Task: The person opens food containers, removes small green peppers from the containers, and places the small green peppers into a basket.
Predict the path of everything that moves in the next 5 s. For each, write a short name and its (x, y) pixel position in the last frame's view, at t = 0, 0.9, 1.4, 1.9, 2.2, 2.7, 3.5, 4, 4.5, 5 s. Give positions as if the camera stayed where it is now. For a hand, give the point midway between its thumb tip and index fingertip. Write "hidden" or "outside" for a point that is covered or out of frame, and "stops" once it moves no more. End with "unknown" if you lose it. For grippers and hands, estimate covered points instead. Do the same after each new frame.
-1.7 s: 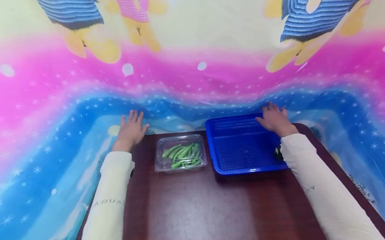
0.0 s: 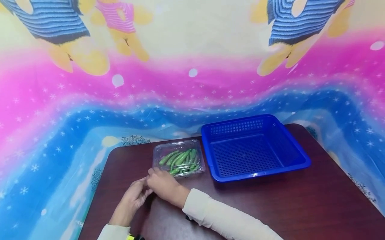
clear plastic clamshell container: (179, 159) (179, 159) (178, 157) (177, 158) (174, 159) (170, 160) stops
right hand: (154, 183) (152, 187) (153, 183) (149, 181) (146, 183) (175, 170) (195, 175) (191, 178) stops

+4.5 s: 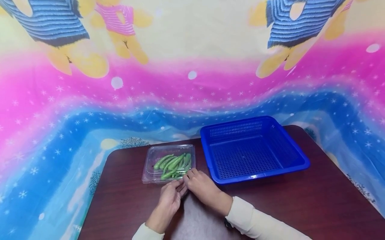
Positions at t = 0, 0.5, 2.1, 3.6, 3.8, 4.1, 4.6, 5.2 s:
right hand: (191, 180) (190, 180) (187, 180) (184, 178) (183, 177) (186, 173) (187, 169) (188, 169)

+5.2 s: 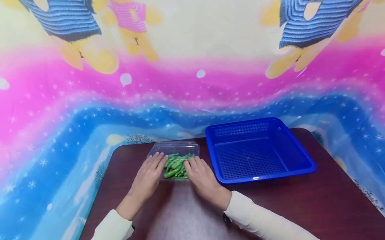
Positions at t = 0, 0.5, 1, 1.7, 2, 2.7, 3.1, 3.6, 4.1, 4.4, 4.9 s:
clear plastic clamshell container: (173, 160) (172, 159) (173, 161) (170, 169) (164, 172) (163, 174) (162, 173) (164, 173) (166, 174) stops
left hand: (165, 162) (165, 161) (167, 158) (152, 144) (131, 147) (121, 179) (119, 182) (123, 185) (125, 193) (127, 192) (143, 167)
right hand: (193, 167) (187, 170) (178, 184) (188, 180) (194, 175) (199, 165) (197, 168) (203, 166) (203, 166) (205, 167) (280, 122)

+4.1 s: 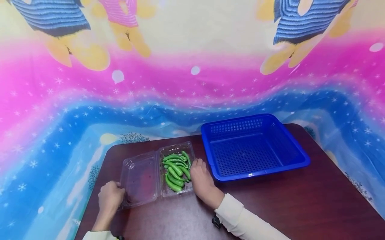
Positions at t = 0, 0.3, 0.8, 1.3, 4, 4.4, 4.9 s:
small green pepper: hidden hidden hidden hidden (184, 151) (183, 141) (192, 134)
left hand: (119, 193) (122, 193) (138, 167) (173, 165) (181, 150) (183, 141) (191, 135)
right hand: (199, 164) (201, 165) (274, 119) (289, 136) unknown

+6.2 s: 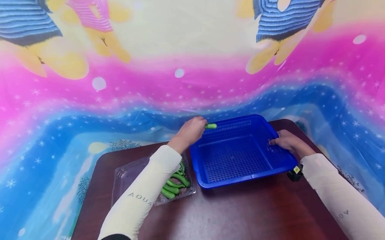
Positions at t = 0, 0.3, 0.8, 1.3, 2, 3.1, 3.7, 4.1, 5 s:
small green pepper: (208, 126) (212, 129) (217, 134) (217, 137) (215, 142) (209, 145) stops
left hand: (207, 127) (210, 131) (215, 135) (216, 136) (219, 142) (212, 135) (180, 134) (166, 151) (163, 165)

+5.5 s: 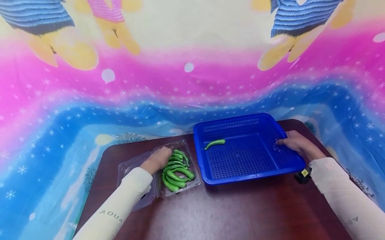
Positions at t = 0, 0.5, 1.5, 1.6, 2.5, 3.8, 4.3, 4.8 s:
small green pepper: (174, 155) (170, 150) (186, 124) (189, 124) (217, 128) (224, 143) (220, 145) (216, 144)
left hand: (170, 160) (166, 152) (182, 126) (185, 125) (212, 130) (223, 141) (218, 145) (215, 138)

